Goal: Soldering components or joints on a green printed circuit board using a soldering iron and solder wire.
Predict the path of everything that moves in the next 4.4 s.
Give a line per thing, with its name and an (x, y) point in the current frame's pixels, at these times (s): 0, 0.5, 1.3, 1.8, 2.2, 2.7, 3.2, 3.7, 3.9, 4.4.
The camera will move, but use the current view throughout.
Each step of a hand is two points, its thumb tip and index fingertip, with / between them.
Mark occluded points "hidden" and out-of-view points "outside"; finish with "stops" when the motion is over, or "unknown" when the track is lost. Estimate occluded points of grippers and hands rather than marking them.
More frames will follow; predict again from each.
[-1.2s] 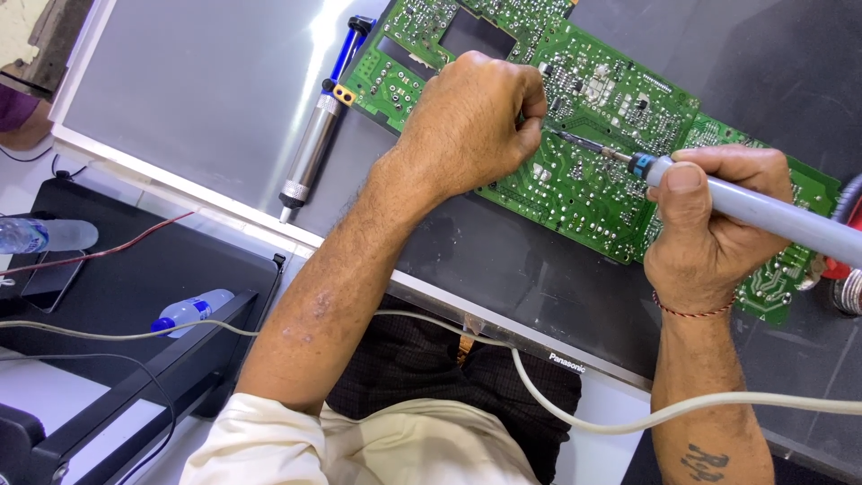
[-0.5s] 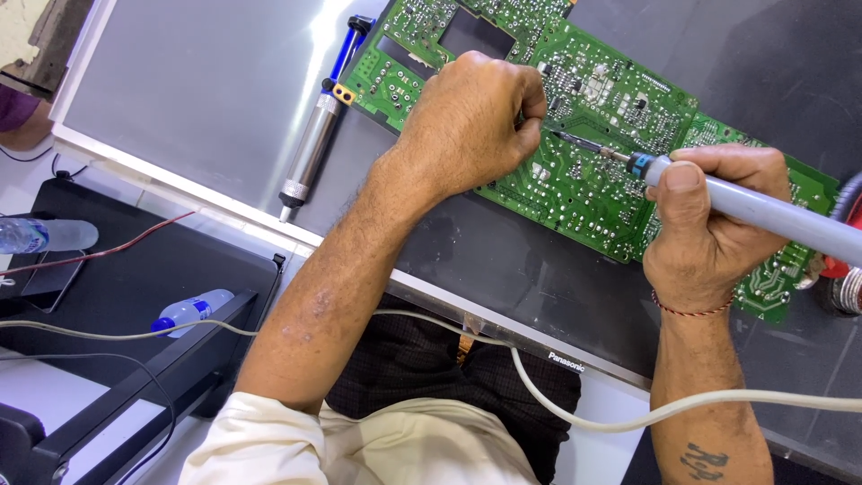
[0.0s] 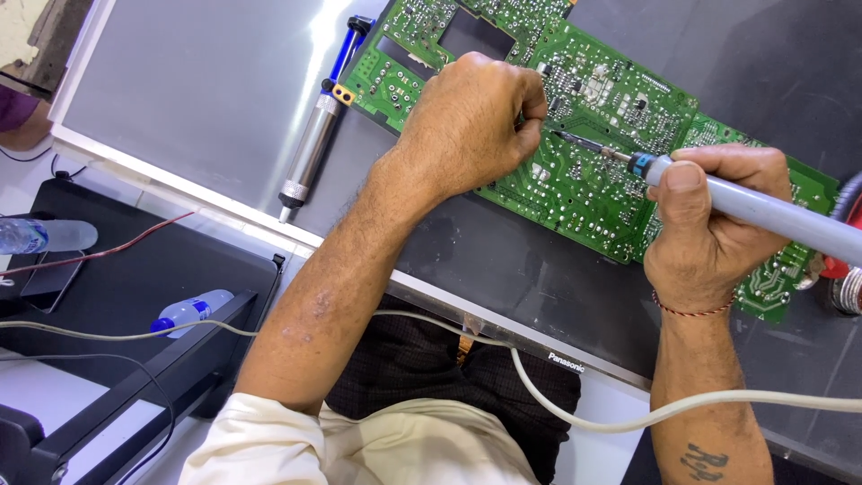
grey-handled soldering iron: (714, 193) (714, 193) (714, 193) (735, 182) (762, 163) (713, 156) (690, 155) stops
short piece of solder wire: (547, 128) (547, 128) (547, 128) (548, 117) (549, 105) (543, 117) stops
right hand: (684, 170)/(690, 161) (685, 170)/(691, 162) (683, 171)/(689, 162) (764, 178)/(758, 174) (829, 148)/(785, 157) (756, 140)/(737, 149) (713, 144)/(712, 145) (705, 146)/(701, 144) stops

